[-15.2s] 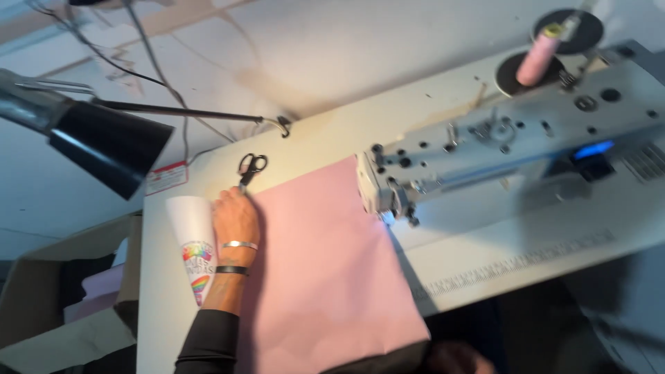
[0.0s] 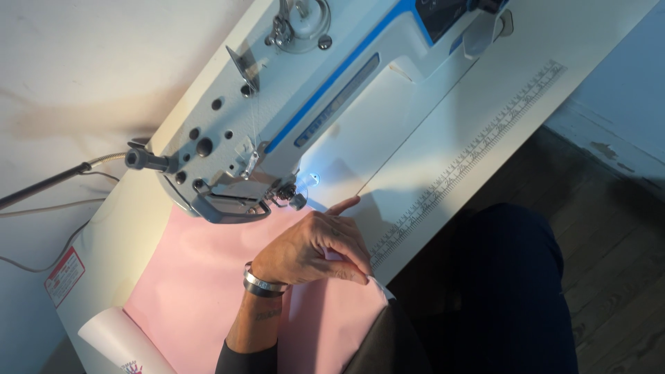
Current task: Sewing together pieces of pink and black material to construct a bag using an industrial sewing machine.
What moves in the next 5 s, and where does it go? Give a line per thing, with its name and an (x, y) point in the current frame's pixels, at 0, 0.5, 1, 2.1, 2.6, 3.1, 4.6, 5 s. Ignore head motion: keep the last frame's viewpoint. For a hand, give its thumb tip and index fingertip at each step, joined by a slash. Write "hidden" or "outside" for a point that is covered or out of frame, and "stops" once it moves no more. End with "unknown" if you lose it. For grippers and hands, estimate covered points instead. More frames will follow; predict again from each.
pink and black fabric bag piece: (234, 291) (232, 293) (220, 293) (230, 308) (226, 307) (223, 304) (233, 302) (229, 306)
black-handled scissors: hidden hidden (475, 312) (566, 5) stops
left hand: (363, 285)/(363, 276) (362, 280)/(361, 273) (376, 282)/(374, 280) (323, 322)/(339, 288) (292, 255)/(301, 221) (298, 279)/(319, 250) (325, 311)/(346, 283) (302, 278)/(327, 248)

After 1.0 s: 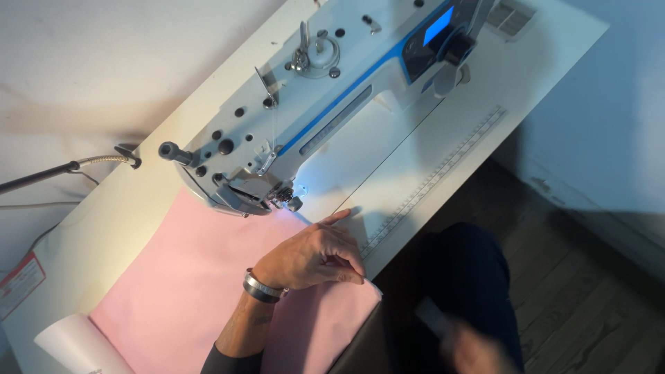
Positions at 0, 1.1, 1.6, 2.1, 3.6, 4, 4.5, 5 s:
pink and black fabric bag piece: (213, 291) (217, 309) (213, 309) (211, 305) (219, 304) (215, 309) (222, 302) (213, 299)
black-handled scissors: (439, 324) (509, 68) stops
left hand: (360, 282)/(358, 281) (308, 322)/(325, 289) (280, 261)/(290, 229) (285, 283)/(307, 254) (309, 313)/(330, 287) (288, 281)/(314, 253) (290, 284)/(311, 255) (291, 286)/(309, 256)
right hand: (507, 315)/(499, 301) (407, 209)/(401, 197) (353, 299)/(330, 282) (349, 285)/(336, 269) (355, 305)/(360, 305) (355, 305)/(359, 305) (358, 304)/(359, 306) (328, 244)/(314, 236)

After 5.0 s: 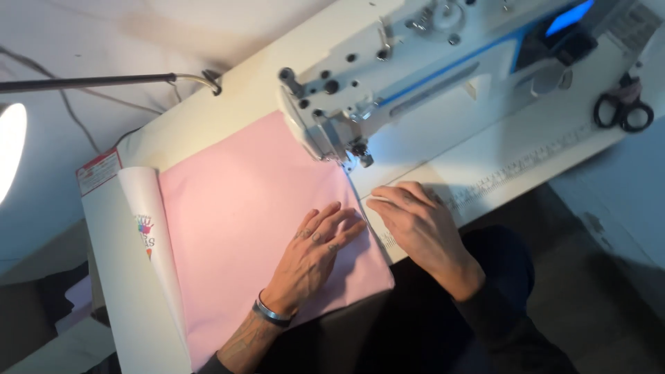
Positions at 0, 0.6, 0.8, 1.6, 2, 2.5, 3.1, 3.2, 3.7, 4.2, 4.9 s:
pink and black fabric bag piece: (265, 234) (256, 250) (245, 258) (258, 257) (255, 260) (256, 258) (264, 280) (263, 272) (262, 275) (255, 268) (255, 249)
left hand: (336, 247)/(363, 224) (341, 282)/(367, 254) (334, 288)/(361, 264) (324, 231)/(335, 205) (322, 225)/(332, 197) (317, 205)/(323, 180) (340, 229)/(334, 199) (339, 229)/(335, 200) (338, 228)/(334, 198) (329, 220)/(329, 192) (320, 203)/(322, 175)
right hand: (385, 219)/(375, 207) (371, 227)/(352, 210) (373, 234)/(344, 225) (399, 262)/(366, 255) (406, 266)/(373, 261) (405, 276)/(373, 266) (414, 293)/(382, 283) (414, 294)/(382, 283) (415, 290)/(383, 281) (408, 279)/(374, 270) (400, 261)/(367, 253)

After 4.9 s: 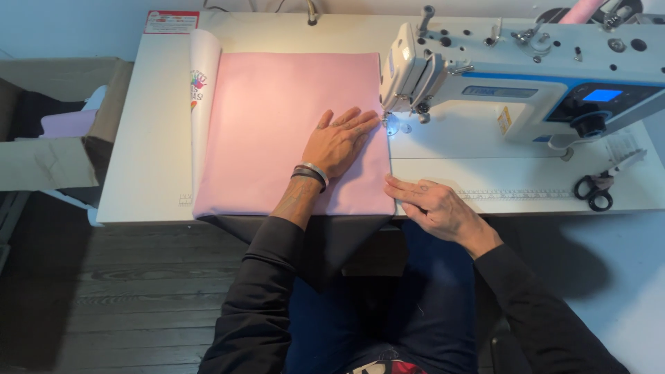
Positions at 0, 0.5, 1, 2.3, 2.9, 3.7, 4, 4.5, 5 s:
pink and black fabric bag piece: (294, 140) (293, 128) (292, 121) (295, 100) (296, 87) (304, 85) (300, 85) stops
left hand: (362, 138)/(376, 118) (363, 124)/(374, 107) (363, 116)/(372, 100) (358, 98)/(370, 80) (365, 172)/(377, 145) (361, 170)/(377, 146) (360, 169)/(376, 144) (363, 164)/(379, 140) (362, 159)/(376, 135)
right hand: (407, 207)/(385, 188) (405, 193)/(386, 174) (404, 182)/(386, 164) (400, 157)/(383, 141) (399, 157)/(385, 141) (399, 176)/(386, 154) (398, 176)/(384, 155) (395, 167)/(383, 149) (392, 161)/(384, 144)

